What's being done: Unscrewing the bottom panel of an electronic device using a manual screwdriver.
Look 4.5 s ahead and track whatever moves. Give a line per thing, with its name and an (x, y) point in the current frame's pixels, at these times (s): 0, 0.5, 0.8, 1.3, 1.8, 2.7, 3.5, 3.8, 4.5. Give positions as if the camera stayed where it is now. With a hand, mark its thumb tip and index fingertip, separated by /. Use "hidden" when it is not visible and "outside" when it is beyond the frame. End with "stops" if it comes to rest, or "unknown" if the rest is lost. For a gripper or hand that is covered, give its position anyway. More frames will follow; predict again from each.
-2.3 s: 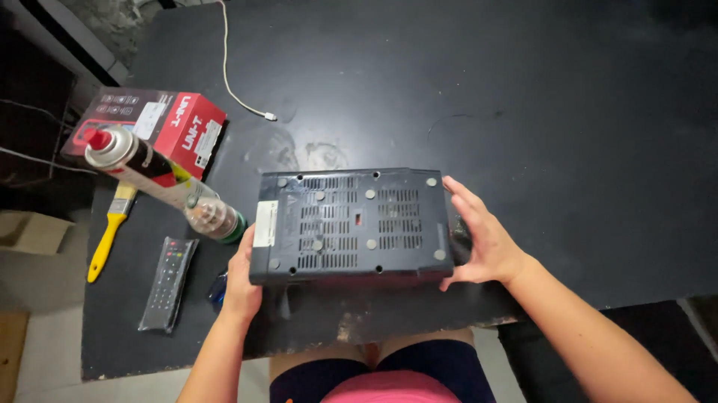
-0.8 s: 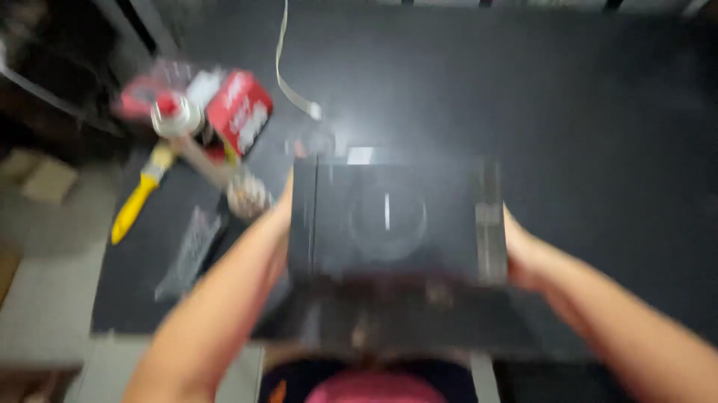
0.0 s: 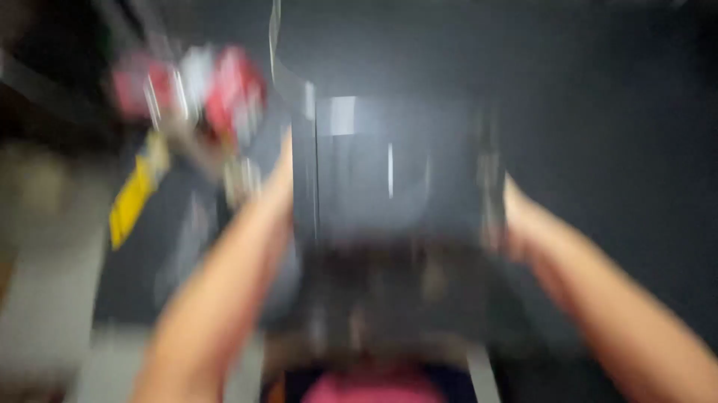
black boxy electronic device: (397, 174) (400, 149) (410, 186) (425, 201) (412, 231) (396, 249) stops
blue-handled screwdriver: (263, 254) (263, 254) (263, 254) (263, 254) (263, 254) (263, 254) (263, 254) (255, 255) (390, 374)
left hand: (268, 160)/(304, 174) (297, 87)/(334, 111) (295, 95)/(329, 115) (313, 134)/(338, 123) (304, 230)/(330, 189) (305, 307)/(315, 245) (264, 268)/(242, 246) (242, 275)/(232, 261) (361, 276)/(357, 275)
right hand: (557, 245)/(513, 202) (558, 184)/(503, 157) (556, 171)/(495, 152) (539, 198)/(521, 176) (536, 235)/(516, 161) (493, 276)/(491, 196) (499, 247)/(476, 198) (466, 261)/(466, 248) (419, 280)/(415, 265)

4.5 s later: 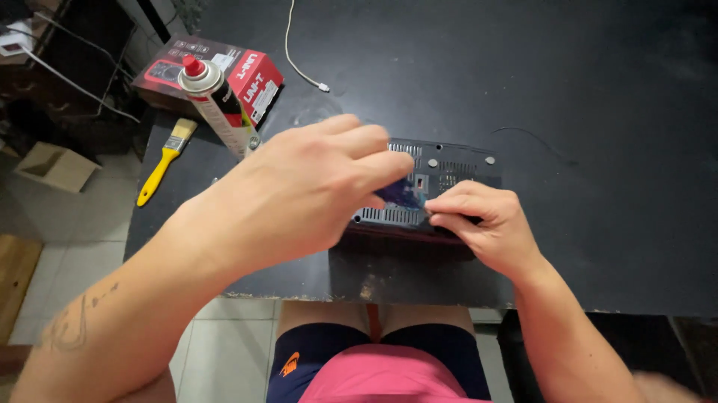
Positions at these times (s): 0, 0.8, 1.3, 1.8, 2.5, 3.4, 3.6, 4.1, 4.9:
black boxy electronic device: (432, 188) (432, 188) (432, 188) (432, 188) (432, 188) (411, 204) stops
blue-handled screwdriver: (406, 196) hidden hidden hidden hidden (464, 80) (458, 90) (460, 118) (464, 114)
left hand: (376, 198)/(373, 191) (456, 221)/(470, 210) (462, 212)/(459, 200) (456, 204)/(469, 208) (466, 206)/(456, 201) (468, 107)/(507, 33) (468, 96)/(499, 39) (456, 125)/(485, 98) (456, 123)/(462, 109)
right hand: (430, 220)/(426, 205) (440, 231)/(449, 227) (447, 224)/(453, 218) (448, 221)/(458, 226) (446, 225)/(453, 211) (482, 164)/(475, 155) (476, 165)/(470, 157) (475, 164)/(470, 154) (478, 165)/(469, 161)

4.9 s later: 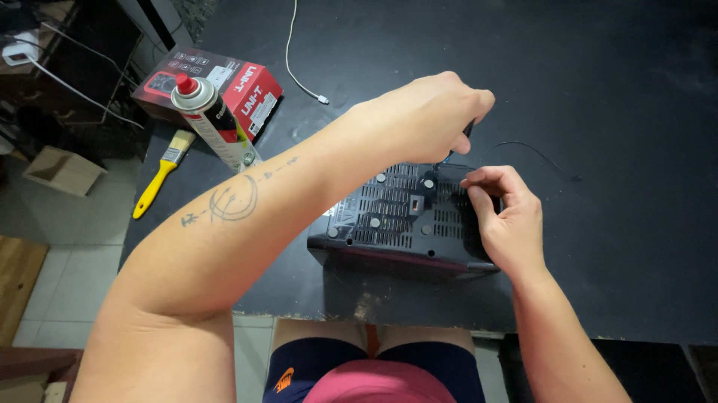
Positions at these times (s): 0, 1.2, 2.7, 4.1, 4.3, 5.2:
black boxy electronic device: (404, 224) (410, 224) (410, 224) (414, 234) stops
left hand: (453, 145)/(460, 131) (454, 137)/(456, 130) (486, 138)/(478, 109) (490, 158)/(447, 138) (494, 147)/(441, 141) (473, 108)/(474, 116)
right hand: (476, 187)/(467, 183) (432, 161)/(446, 150) (439, 161)/(446, 154) (488, 188)/(488, 187) (497, 177)/(491, 178) (445, 165)/(446, 143)

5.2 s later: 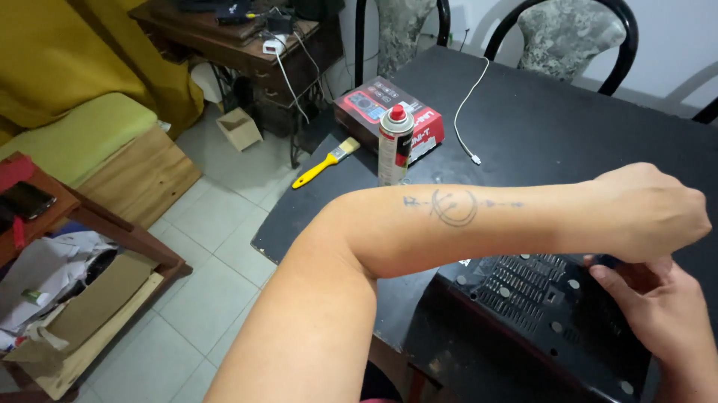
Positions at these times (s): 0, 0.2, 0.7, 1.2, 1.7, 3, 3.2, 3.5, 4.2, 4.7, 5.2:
black boxy electronic device: (544, 319) (544, 319) (544, 319) (544, 319) (544, 319) (533, 302) (538, 297) (533, 297) (537, 319) stops
blue-handled screwdriver: hidden hidden hidden hidden hidden hidden (464, 184) (439, 206) (517, 269) (508, 267) (510, 267)
left hand: (658, 232)/(654, 240) (670, 236)/(652, 244) (666, 236)/(656, 250) (651, 253)/(656, 258) (650, 251)/(697, 250) unknown
right hand: (596, 272)/(607, 251) (592, 267)/(606, 263) (599, 271)/(614, 264) (596, 273)/(598, 275) (592, 268)/(606, 258) (587, 341)/(629, 287) (565, 389)/(628, 304) (562, 380)/(627, 307) (482, 317)/(502, 295) (486, 296)/(502, 284) (500, 298)/(500, 290)

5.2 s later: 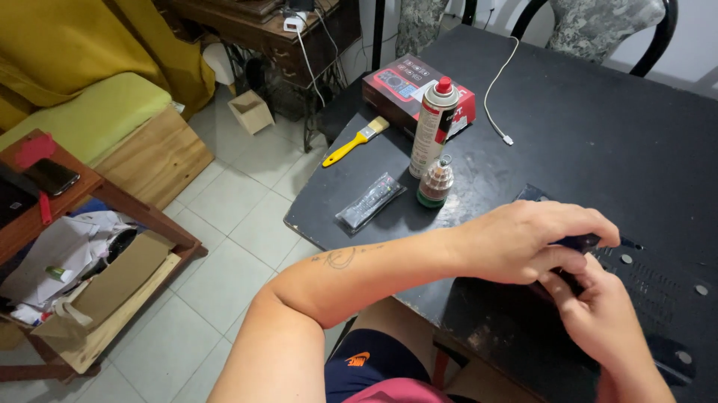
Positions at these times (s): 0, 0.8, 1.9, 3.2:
blue-handled screwdriver: (576, 243) (574, 241) (577, 243) (444, 208)
left hand: (581, 261)/(612, 240) (590, 271)/(612, 229) (582, 260)/(619, 239) (440, 219)/(418, 209)
right hand: (548, 277)/(547, 270) (544, 269)/(561, 271) (539, 269)/(560, 248) (593, 306)/(605, 301)

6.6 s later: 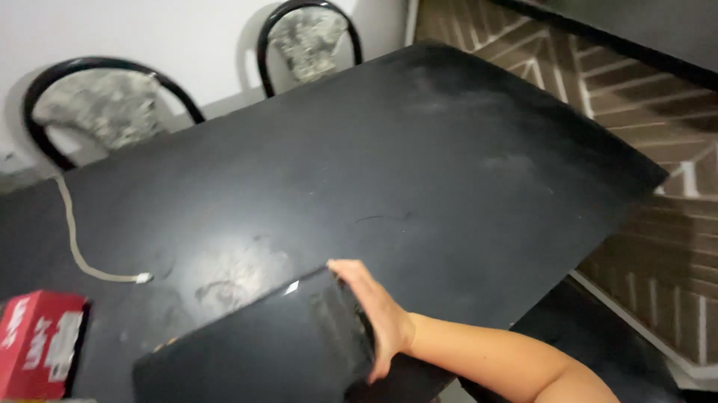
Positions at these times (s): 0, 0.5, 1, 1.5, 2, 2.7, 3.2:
black boxy electronic device: (260, 349) (259, 322) (255, 288) (257, 306) (265, 317) (275, 286) (270, 302)
right hand: (367, 381)/(330, 271) (320, 248)/(314, 283) (322, 228)/(309, 252) (317, 248)/(305, 265) (316, 258)/(305, 272) (340, 264)/(328, 269) (335, 260)/(327, 253)

